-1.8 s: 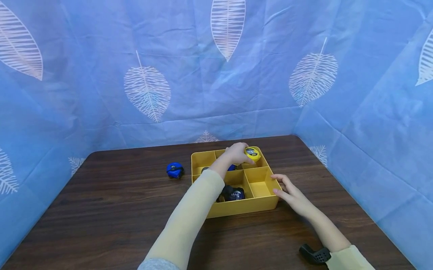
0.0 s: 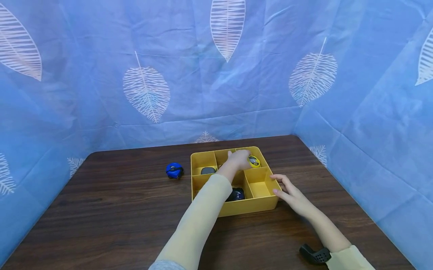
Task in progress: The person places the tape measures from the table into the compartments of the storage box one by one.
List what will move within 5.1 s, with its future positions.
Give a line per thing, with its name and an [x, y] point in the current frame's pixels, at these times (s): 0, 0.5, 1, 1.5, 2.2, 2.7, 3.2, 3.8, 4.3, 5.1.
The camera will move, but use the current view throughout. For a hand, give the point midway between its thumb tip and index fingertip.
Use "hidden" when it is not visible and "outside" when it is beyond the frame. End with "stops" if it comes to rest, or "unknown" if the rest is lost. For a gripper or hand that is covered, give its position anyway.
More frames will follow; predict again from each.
left hand: [258, 159] [257, 162] [256, 163] [256, 161] [257, 163] [257, 161] [262, 161] [265, 160] [266, 160] [266, 151]

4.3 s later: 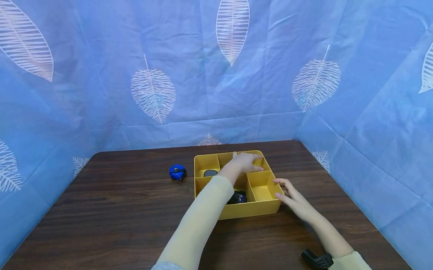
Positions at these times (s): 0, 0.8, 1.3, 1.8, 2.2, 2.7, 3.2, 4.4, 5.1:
left hand: [268, 163] [268, 154] [265, 150] [265, 151] unknown

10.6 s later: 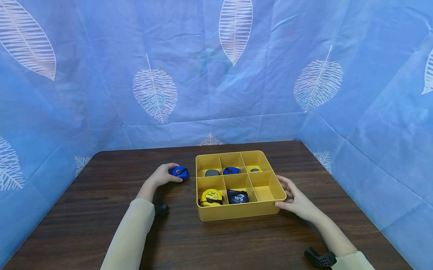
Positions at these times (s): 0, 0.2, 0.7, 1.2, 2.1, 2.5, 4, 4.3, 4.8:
blue tape measure with black strap: [179, 173] [179, 173] [178, 170] [177, 167] [179, 163] [180, 162] [195, 162] [199, 164] [208, 167]
left hand: [186, 172] [186, 171] [185, 169] [184, 166] [186, 162] [188, 162] [203, 163] [208, 164] [216, 167]

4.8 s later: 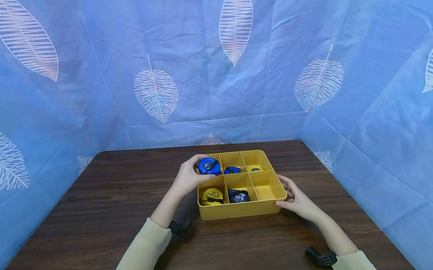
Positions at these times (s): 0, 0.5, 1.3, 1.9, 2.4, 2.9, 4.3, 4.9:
blue tape measure with black strap: [208, 167] [216, 169] [236, 171] [253, 177] [260, 178] [264, 179] [270, 187] [270, 189]
left hand: [216, 166] [224, 168] [244, 171] [260, 177] [268, 178] [272, 179] [276, 187] [277, 189]

